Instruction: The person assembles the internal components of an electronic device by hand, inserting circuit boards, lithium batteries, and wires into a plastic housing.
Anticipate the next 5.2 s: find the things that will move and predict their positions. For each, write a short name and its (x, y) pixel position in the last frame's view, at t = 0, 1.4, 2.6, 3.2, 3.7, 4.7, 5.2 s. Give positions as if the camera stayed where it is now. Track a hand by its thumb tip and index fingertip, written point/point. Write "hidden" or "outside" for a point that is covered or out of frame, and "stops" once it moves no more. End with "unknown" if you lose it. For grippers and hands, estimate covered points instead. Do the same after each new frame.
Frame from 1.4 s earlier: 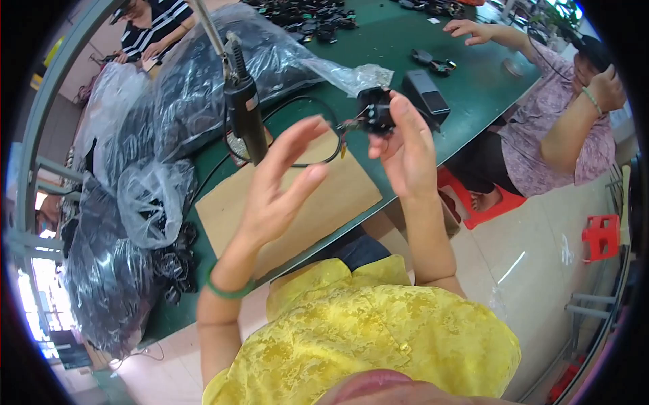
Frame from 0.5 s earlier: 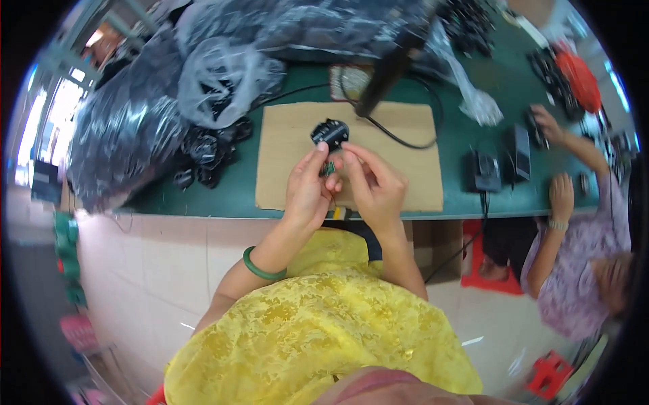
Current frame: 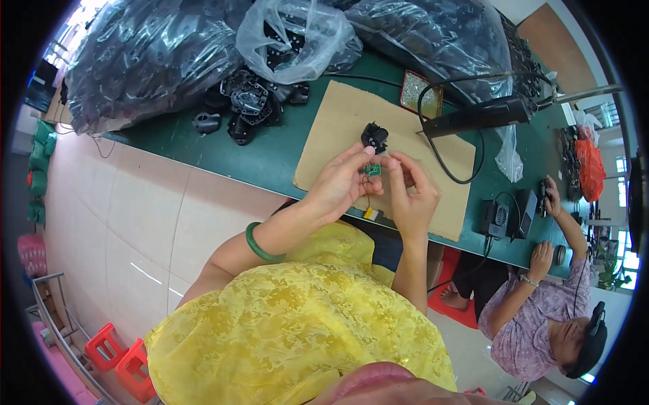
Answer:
black plastic housing half with motor: (374, 138) (372, 155) (371, 151) (372, 136) (378, 148) (389, 149) (397, 144)
black plastic housing shell: (248, 99) (250, 103) (346, 110) (362, 103) (365, 115) stops
small green circuit board: (372, 169) (364, 166) hidden (387, 134) (388, 131) (398, 139) (409, 133)
small silver and yellow lithium battery: (371, 215) (349, 200) (339, 199) (351, 148) (354, 149) (353, 150) (376, 142)
left hand: (365, 145)/(381, 153) (255, 114)/(248, 80) (351, 104)/(356, 95) (362, 103)/(369, 95) (364, 114)/(371, 106) (361, 116)/(373, 108) (357, 117)/(372, 105)
right hand: (393, 162)/(395, 154) (370, 173)/(375, 163) (345, 170)/(347, 158) (382, 135)/(393, 128) (390, 142)/(395, 130) (407, 136)/(404, 128) (410, 137)/(417, 127)

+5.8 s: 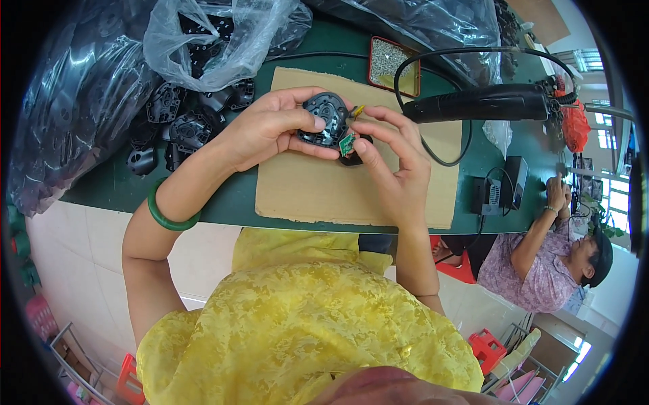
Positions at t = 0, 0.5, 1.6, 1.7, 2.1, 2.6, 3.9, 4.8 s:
black plastic housing half with motor: (355, 152) (333, 170) (332, 158) (332, 158) (333, 157) (330, 158) (326, 160) (329, 172)
black plastic housing shell: (324, 119) (336, 112) (338, 115) (338, 115) (338, 115) (340, 111) (325, 119) (328, 124)
small green circuit board: (347, 145) (347, 139) (341, 116) (341, 117) (341, 116) (341, 115) (331, 123) (330, 125)
small silver and yellow lithium battery: (356, 111) (356, 173) hidden hidden hidden hidden hidden (367, 135)
left hand: (324, 123)/(346, 104) (311, 127)/(353, 92) (321, 134)/(359, 96) (320, 135)/(360, 97) (324, 134)/(358, 98) (337, 126)/(356, 99) (323, 118)/(335, 113) (327, 134)/(342, 116)
right hand: (361, 142)/(366, 125) (362, 140)/(368, 127) (353, 123)/(359, 115) (354, 122)/(360, 114) (351, 121)/(360, 112) (350, 117)/(368, 104) (355, 130)/(352, 115) (346, 128)/(346, 115)

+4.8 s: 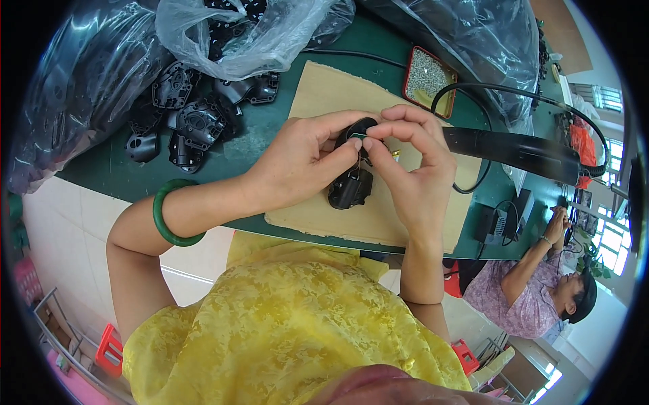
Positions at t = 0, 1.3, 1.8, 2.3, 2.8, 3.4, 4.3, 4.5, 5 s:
left hand: (354, 147)/(370, 127) (353, 136)/(372, 119) (348, 142)/(369, 131) (347, 149)/(370, 137) (349, 148)/(374, 126) (347, 135)/(362, 115) (350, 141)/(363, 123) (351, 142)/(361, 130) (355, 133)/(365, 129)
right hand: (375, 143)/(379, 131) (362, 135)/(377, 115) (364, 142)/(374, 127) (364, 143)/(372, 125) (368, 139)/(380, 118) (365, 141)/(369, 133) (363, 137)/(376, 121) (364, 136)/(373, 124) (367, 135)/(380, 117)

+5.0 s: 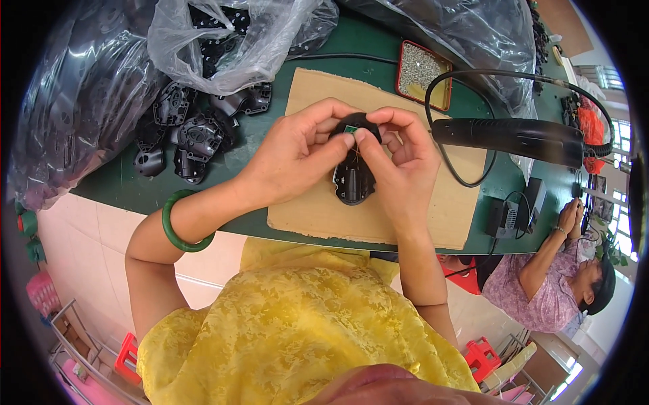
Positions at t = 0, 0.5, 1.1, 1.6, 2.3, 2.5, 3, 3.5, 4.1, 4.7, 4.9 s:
black plastic housing half with motor: (354, 181) (357, 206) stops
black plastic housing shell: (356, 133) (343, 132) (353, 156) (344, 162) stops
small green circuit board: (351, 132) (347, 129) (357, 155) (344, 152) (347, 158) (349, 157) (347, 159) stops
small silver and yellow lithium battery: hidden (399, 174) (332, 102) (342, 100) stops
black electric screwdriver: (507, 137) (507, 137) (507, 137) (507, 137) (507, 137) (510, 132) (506, 106) (501, 90) (498, 89) (522, 110) (527, 118)
left hand: (349, 133)/(359, 128) (340, 125)/(348, 117) (343, 152)/(352, 135) (328, 152)/(340, 133) (337, 162)/(329, 156) (335, 160)/(335, 152) (332, 164)/(332, 155) (335, 164)/(331, 155) (333, 165)/(330, 157) (332, 164)/(336, 145) (346, 129)/(345, 101)
right hand: (362, 134)/(373, 114) (377, 169)/(385, 147) (380, 186)/(369, 165) (365, 184)/(359, 161) (530, 149)/(562, 140) (522, 116)/(523, 99) (522, 72)/(521, 77) (516, 59)/(513, 63) (513, 58)/(512, 63) (548, 87)/(546, 88) (562, 105)/(547, 95)

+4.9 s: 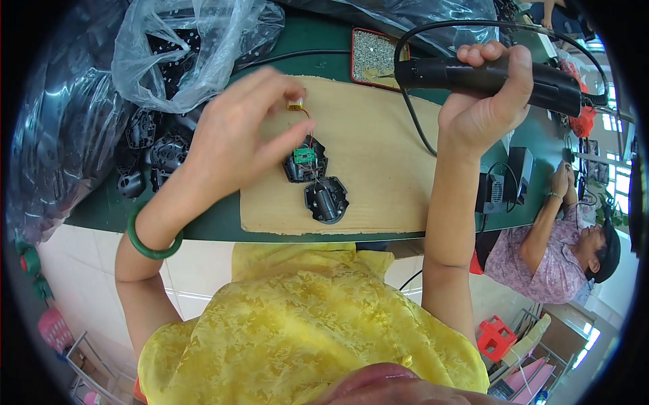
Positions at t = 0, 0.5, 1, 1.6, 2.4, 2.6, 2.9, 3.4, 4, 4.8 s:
black electric screwdriver: (487, 79) (515, 95) (521, 100) (481, 104) (397, 150) (397, 151) (396, 152) (386, 156) (384, 150) (378, 151)
left hand: (300, 125)/(294, 98) (368, 84)/(372, 75) (372, 83)/(375, 72) (296, 129)/(303, 116) (290, 170)/(291, 157) (291, 171)/(292, 158) stops
right hand: (524, 59)/(507, 52) (543, 75)/(524, 60) (549, 80)/(532, 69) (548, 93)/(519, 66) (477, 172)/(454, 108) unknown

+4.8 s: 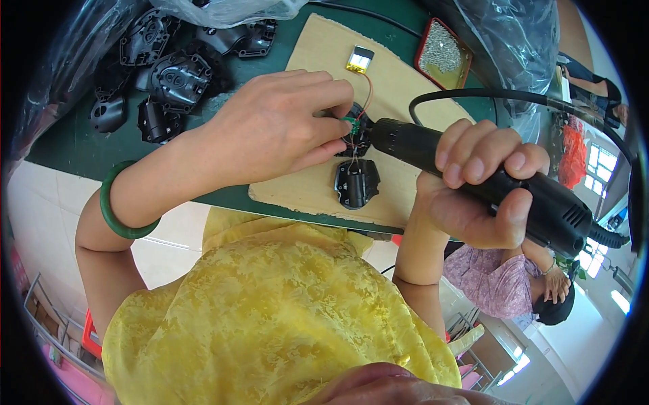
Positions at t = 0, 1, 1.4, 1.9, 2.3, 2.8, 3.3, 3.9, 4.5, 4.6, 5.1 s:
black electric screwdriver: (480, 174) (466, 152) (471, 162) (486, 156) (502, 157) (535, 140) (529, 102) (548, 148) (545, 162) (545, 162) (554, 172)
left hand: (328, 143)/(331, 129) (323, 151)/(335, 129) (327, 148)/(333, 127) (330, 132)/(335, 115) (333, 129)/(338, 113) (326, 140)/(334, 122) (322, 141)/(330, 125) (387, 102)/(406, 70) (434, 95)/(435, 88) (433, 95)/(432, 89) (450, 63)/(449, 54)
right hand: (523, 224)/(524, 164) (530, 207)/(518, 150) (523, 217)/(519, 164) (518, 136)/(520, 119) (556, 154)/(541, 138) (568, 126)/(560, 120) (556, 86)/(547, 83) (591, 171)/(581, 145) (583, 187)/(579, 156) (583, 186)/(578, 157) (592, 210)/(588, 182)

